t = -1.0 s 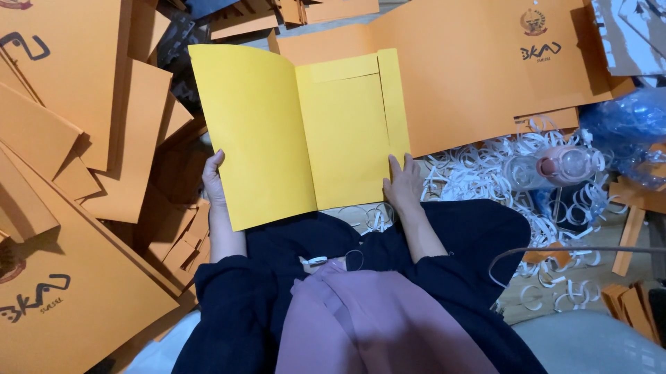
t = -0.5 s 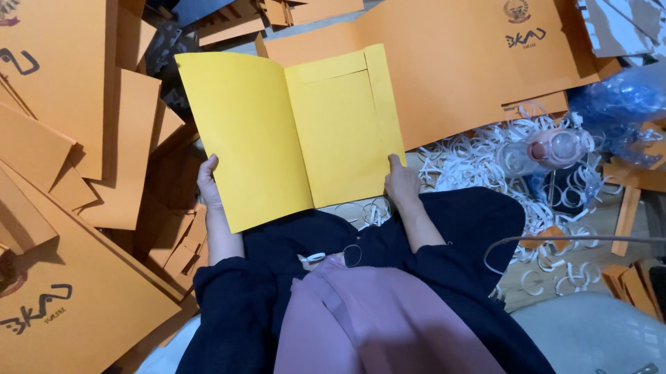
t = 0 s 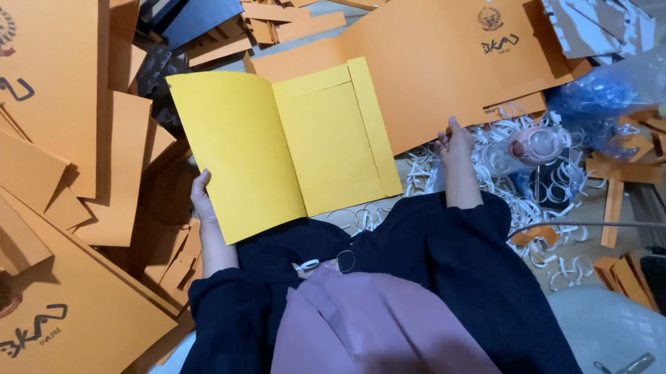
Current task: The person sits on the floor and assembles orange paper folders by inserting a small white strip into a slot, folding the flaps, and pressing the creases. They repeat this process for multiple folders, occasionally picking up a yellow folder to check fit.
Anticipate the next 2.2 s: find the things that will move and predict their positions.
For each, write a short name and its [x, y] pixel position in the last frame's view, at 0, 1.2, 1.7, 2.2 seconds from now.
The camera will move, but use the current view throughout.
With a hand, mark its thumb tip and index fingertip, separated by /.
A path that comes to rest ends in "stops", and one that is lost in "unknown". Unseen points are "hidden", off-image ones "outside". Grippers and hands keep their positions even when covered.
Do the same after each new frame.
yellow paper folder: [286, 148] [38, 292] [73, 312] [88, 320]
left hand: [213, 168]/[219, 158] outside unknown
right hand: [451, 121]/[457, 128] [341, 168]/[344, 162] [292, 185]/[294, 184] [372, 185]/[372, 183]

